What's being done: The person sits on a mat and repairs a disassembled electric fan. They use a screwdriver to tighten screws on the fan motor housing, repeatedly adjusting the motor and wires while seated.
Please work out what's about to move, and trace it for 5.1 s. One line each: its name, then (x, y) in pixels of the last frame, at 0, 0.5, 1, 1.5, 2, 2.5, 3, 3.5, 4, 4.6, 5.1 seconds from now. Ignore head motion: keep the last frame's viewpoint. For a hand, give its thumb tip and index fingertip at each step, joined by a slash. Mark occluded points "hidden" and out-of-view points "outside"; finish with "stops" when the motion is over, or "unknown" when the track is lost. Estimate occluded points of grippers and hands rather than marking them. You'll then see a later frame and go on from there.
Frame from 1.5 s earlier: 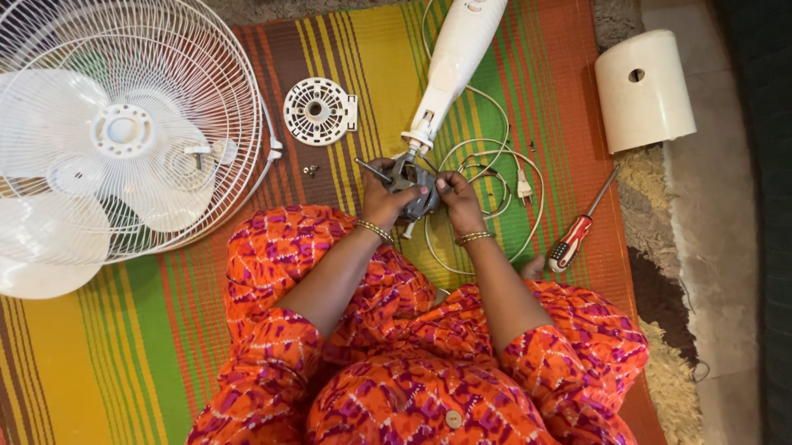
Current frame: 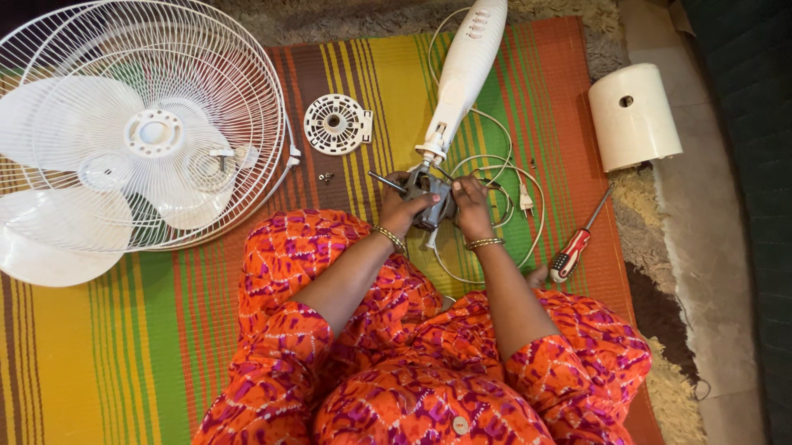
fan motor with white stand column: (428, 199) (427, 199) (429, 200) (427, 200) (423, 200) (427, 204) (426, 198) (424, 196) (425, 197) (433, 191) (427, 183)
red and white screwdriver: (574, 247) (574, 247) (574, 247) (574, 247) (574, 247) (574, 247) (574, 247) (574, 247) (574, 247) (583, 244) (611, 218)
left hand: (435, 197)/(411, 176) (433, 195)/(408, 177) (436, 198)/(409, 180) (430, 197)/(407, 181) (427, 196)/(407, 181) (431, 198)/(411, 185) (430, 196)/(413, 185) (430, 191)/(412, 180) (427, 190)/(411, 181) (409, 176)/(429, 173) (391, 168)/(430, 171)
right hand: (455, 186)/(451, 187) (454, 188)/(455, 186) (454, 186)/(452, 186) (450, 193)/(452, 192) (447, 193)/(447, 191) (450, 191)/(449, 187) (450, 191)/(446, 193) (450, 188)/(445, 186) (461, 175)/(455, 183) (548, 233)/(590, 232) (598, 215)/(618, 217)

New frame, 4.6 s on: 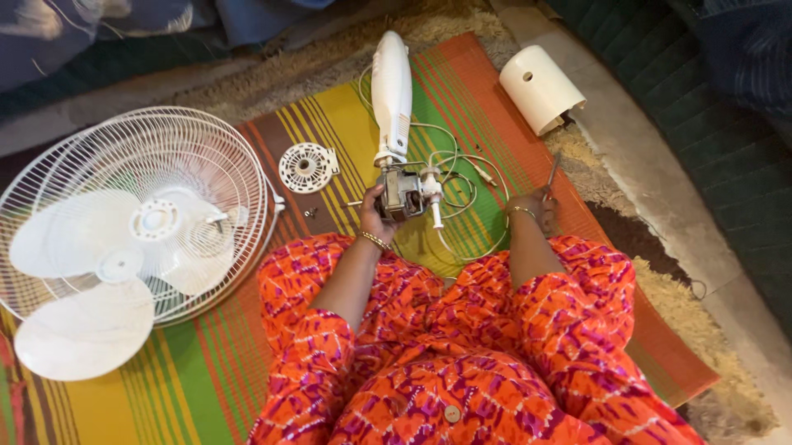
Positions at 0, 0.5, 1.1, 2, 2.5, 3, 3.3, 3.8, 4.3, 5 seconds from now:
red and white screwdriver: (546, 198) (554, 163) (501, 156) (503, 173) (500, 181) (503, 144) (491, 121) (436, 110) stops
left hand: (378, 187)/(395, 181) (360, 185)/(396, 179) (380, 193)/(399, 192) (391, 189)/(377, 198) (433, 220)/(377, 197) (413, 214)/(374, 193) (400, 204)/(375, 195) (403, 204)/(379, 194) (397, 204)/(374, 194) (395, 204)/(374, 194)
right hand: (516, 202)/(550, 189) (547, 169)/(562, 163) (524, 138)/(532, 137) (528, 152)/(517, 155) (512, 165)/(523, 160) (544, 133)/(548, 130) (559, 107)/(561, 101) (469, 102)/(491, 97) (469, 94)/(489, 93) (465, 94)/(483, 95)

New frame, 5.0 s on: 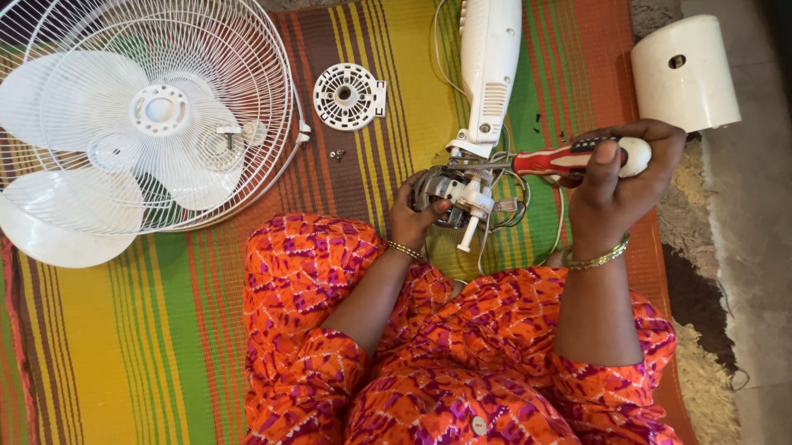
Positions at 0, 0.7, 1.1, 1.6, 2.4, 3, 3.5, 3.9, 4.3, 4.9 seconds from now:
red and white screwdriver: (557, 159) (532, 146) (535, 134) (547, 134) (557, 139) (559, 142) (552, 155) (555, 149) (552, 156) (548, 150)
right hand: (609, 147)/(626, 138) (553, 117)/(593, 113) (552, 143)/(574, 85) (573, 146)/(604, 89) (580, 137)/(627, 86) (577, 146)/(614, 101) (576, 150)/(622, 109) (582, 155)/(617, 118) (556, 176)/(592, 126) (562, 156)/(599, 118)

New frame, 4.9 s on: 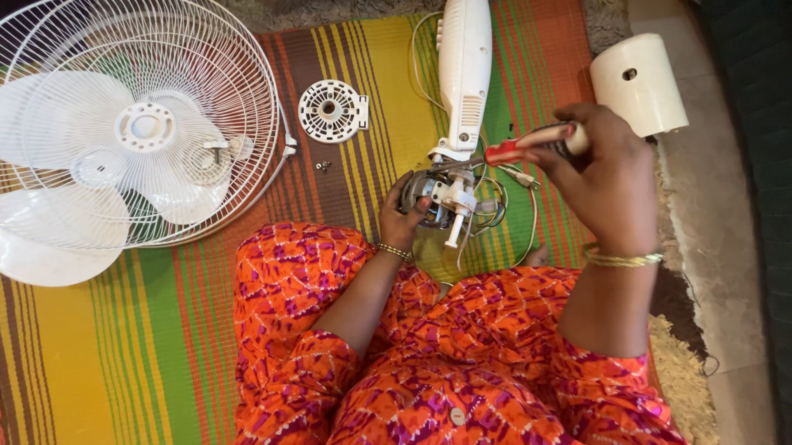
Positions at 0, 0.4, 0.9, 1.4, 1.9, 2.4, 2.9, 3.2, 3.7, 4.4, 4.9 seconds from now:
fan motor with white stand column: (441, 197) (439, 197) (438, 195) (435, 196) (432, 193) (430, 192) (422, 189) (409, 195) (395, 184) (402, 166) (406, 171)
red and white screwdriver: (520, 147) (511, 154) (510, 147) (509, 131) (509, 143) (489, 157) (512, 205) (664, 184) (583, 197) (560, 143) (561, 192)
left hand: (429, 200)/(411, 175) (429, 200)/(411, 175) (426, 197)/(409, 174) (421, 196)/(405, 174) (415, 194)/(402, 172) (414, 193)/(402, 173) (401, 191)/(393, 174) (381, 194)/(395, 179) (370, 190)/(394, 179) (382, 178)/(364, 152) (400, 170)/(395, 146)
right hand: (532, 152)/(562, 116) (546, 169)/(552, 131) (543, 173)/(547, 120) (520, 134)/(568, 71) (515, 134)/(562, 94) (484, 159)/(509, 105) (483, 145)/(541, 124) (711, 160)/(701, 156) (567, 193)/(593, 197) (532, 162)/(534, 155) (522, 150)/(523, 147)

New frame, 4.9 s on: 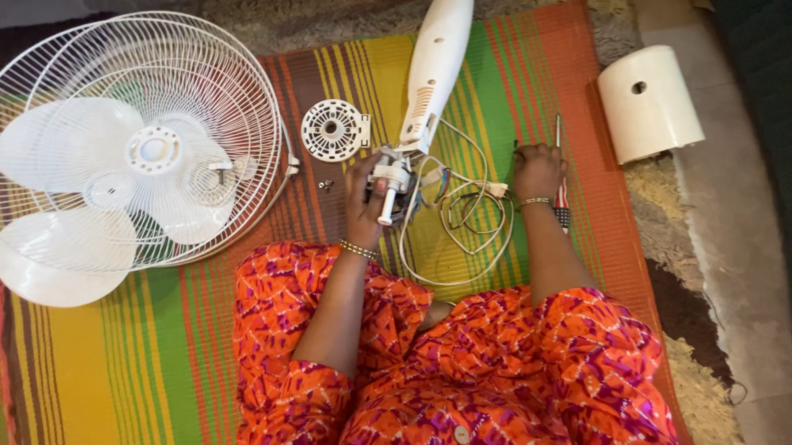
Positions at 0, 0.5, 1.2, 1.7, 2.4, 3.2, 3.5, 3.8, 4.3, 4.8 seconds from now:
fan motor with white stand column: (390, 180) (400, 189) (418, 198) (415, 195) (413, 189) (414, 191) (416, 192) (405, 186) (391, 192) (389, 189)
left hand: (382, 179)/(378, 156) (394, 184)/(395, 164) (425, 215)/(410, 176) (421, 214)/(409, 181) (421, 209)/(410, 167) (419, 209)/(408, 169) (420, 209)/(409, 170) (408, 199)/(396, 164) (380, 190)/(374, 162) (370, 185)/(367, 160)
right hand: (517, 156)/(519, 152) (621, 123)/(621, 122) (520, 203)/(526, 203) (527, 196)/(532, 192) (470, 205)/(473, 202) (438, 209)/(444, 208) (435, 206)/(441, 205) (416, 233)/(418, 230) (524, 176)/(521, 178) (519, 166)/(524, 166)

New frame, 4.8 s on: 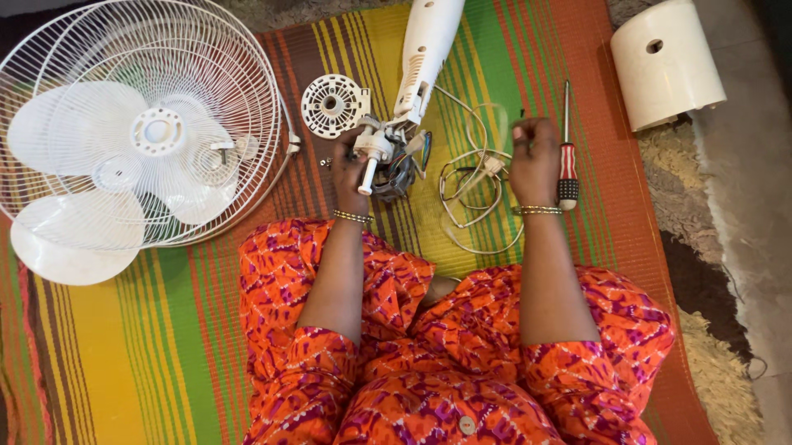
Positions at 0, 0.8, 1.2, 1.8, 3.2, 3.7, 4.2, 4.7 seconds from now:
fan motor with white stand column: (384, 161) (396, 175) (397, 190) (402, 198) (408, 201) stops
white power cord with plug: (478, 192) (473, 166) (468, 170) (493, 176) stops
left hand: (363, 157)/(360, 132) (397, 181)/(372, 166) (400, 212)/(372, 187) (406, 220)/(377, 187) (418, 213)/(393, 175) stops
right hand: (518, 132)/(524, 131) (495, 139)/(502, 134) (491, 140)/(498, 135) (520, 138)/(529, 135) (439, 205)/(435, 195) (436, 211)/(432, 201) (433, 209)/(430, 201) (429, 202)/(435, 200)

